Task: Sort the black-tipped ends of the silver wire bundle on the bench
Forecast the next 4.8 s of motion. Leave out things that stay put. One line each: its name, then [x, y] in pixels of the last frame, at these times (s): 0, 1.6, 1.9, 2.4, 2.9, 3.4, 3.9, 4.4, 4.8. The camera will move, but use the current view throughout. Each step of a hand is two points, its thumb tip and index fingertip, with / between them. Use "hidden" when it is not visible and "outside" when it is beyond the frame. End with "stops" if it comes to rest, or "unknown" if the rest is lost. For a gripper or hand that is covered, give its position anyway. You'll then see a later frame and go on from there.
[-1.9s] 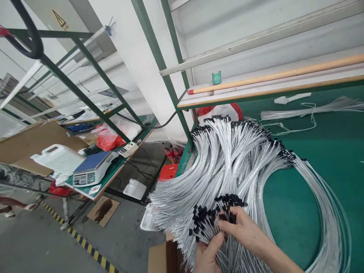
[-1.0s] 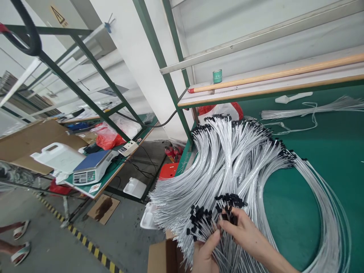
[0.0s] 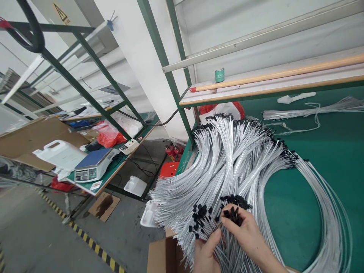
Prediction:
left hand: [216, 228]/[208, 223] [222, 231]/[214, 218] [222, 231]/[214, 214] [217, 231]/[210, 220] [218, 231]/[211, 223] [217, 229]/[210, 221] [218, 232]/[208, 224] [219, 230]/[215, 225] [222, 234]/[210, 224]
right hand: [221, 216]/[223, 219] [218, 225]/[219, 225] [217, 221]/[218, 225] [221, 220]/[224, 222] [217, 221]/[218, 221] [219, 217]/[222, 221] [219, 227]/[222, 227] [218, 220]/[220, 222] [214, 228]/[216, 223]

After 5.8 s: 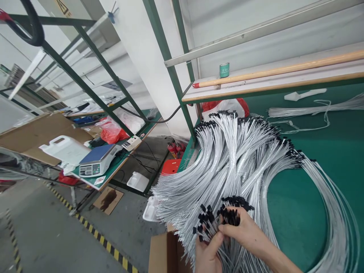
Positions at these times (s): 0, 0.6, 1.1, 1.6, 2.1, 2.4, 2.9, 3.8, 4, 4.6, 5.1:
left hand: [220, 229]/[208, 215] [218, 227]/[204, 217] [217, 227]/[212, 224] [219, 229]/[207, 217] [217, 228]/[205, 217] [216, 228]/[206, 219] [216, 227]/[203, 216] [215, 230]/[203, 219] [217, 236]/[207, 224] [218, 233]/[212, 227] [215, 226]/[211, 226]
right hand: [221, 226]/[223, 226] [222, 220]/[222, 221] [220, 220]/[220, 224] [219, 219]/[221, 218] [220, 220]/[222, 220] [220, 219]/[223, 220] [219, 221]/[222, 212] [217, 224]/[217, 216] [220, 224]/[219, 223] [219, 222]/[223, 226] [222, 214]/[224, 219]

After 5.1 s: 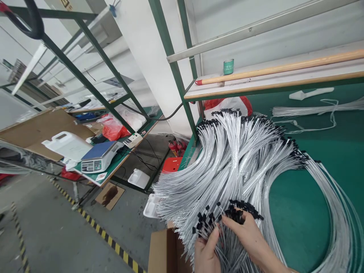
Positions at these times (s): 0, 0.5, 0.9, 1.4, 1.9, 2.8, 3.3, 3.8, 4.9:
left hand: [215, 226]/[211, 225] [218, 223]/[214, 223] [219, 225]/[219, 223] [220, 226]/[223, 223] [221, 223]/[218, 209] [222, 226]/[217, 211] [224, 227]/[222, 220] [223, 228]/[221, 230] [221, 227]/[222, 228]
right hand: [223, 214]/[224, 218] [224, 213]/[226, 214] [226, 213]/[231, 197] [221, 224]/[222, 217] [222, 217]/[227, 226] [221, 218]/[224, 225] [226, 220]/[228, 223] [225, 222]/[223, 219] [230, 225]/[225, 226]

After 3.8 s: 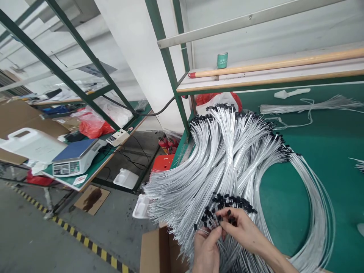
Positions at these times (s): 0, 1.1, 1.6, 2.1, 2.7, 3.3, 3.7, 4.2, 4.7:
left hand: [219, 226]/[218, 228] [217, 225]/[218, 225] [218, 227]/[219, 227] [216, 227]/[218, 229] [218, 230]/[219, 229] [218, 228]/[219, 229] [216, 227]/[218, 232] [221, 228]/[215, 242] [217, 230]/[218, 227]
right hand: [221, 220]/[218, 216] [225, 222]/[220, 223] [217, 219]/[218, 218] [223, 221]/[220, 215] [219, 222]/[217, 219] [215, 221]/[219, 224] [219, 220]/[223, 224] [216, 223]/[216, 221] [217, 221]/[220, 221]

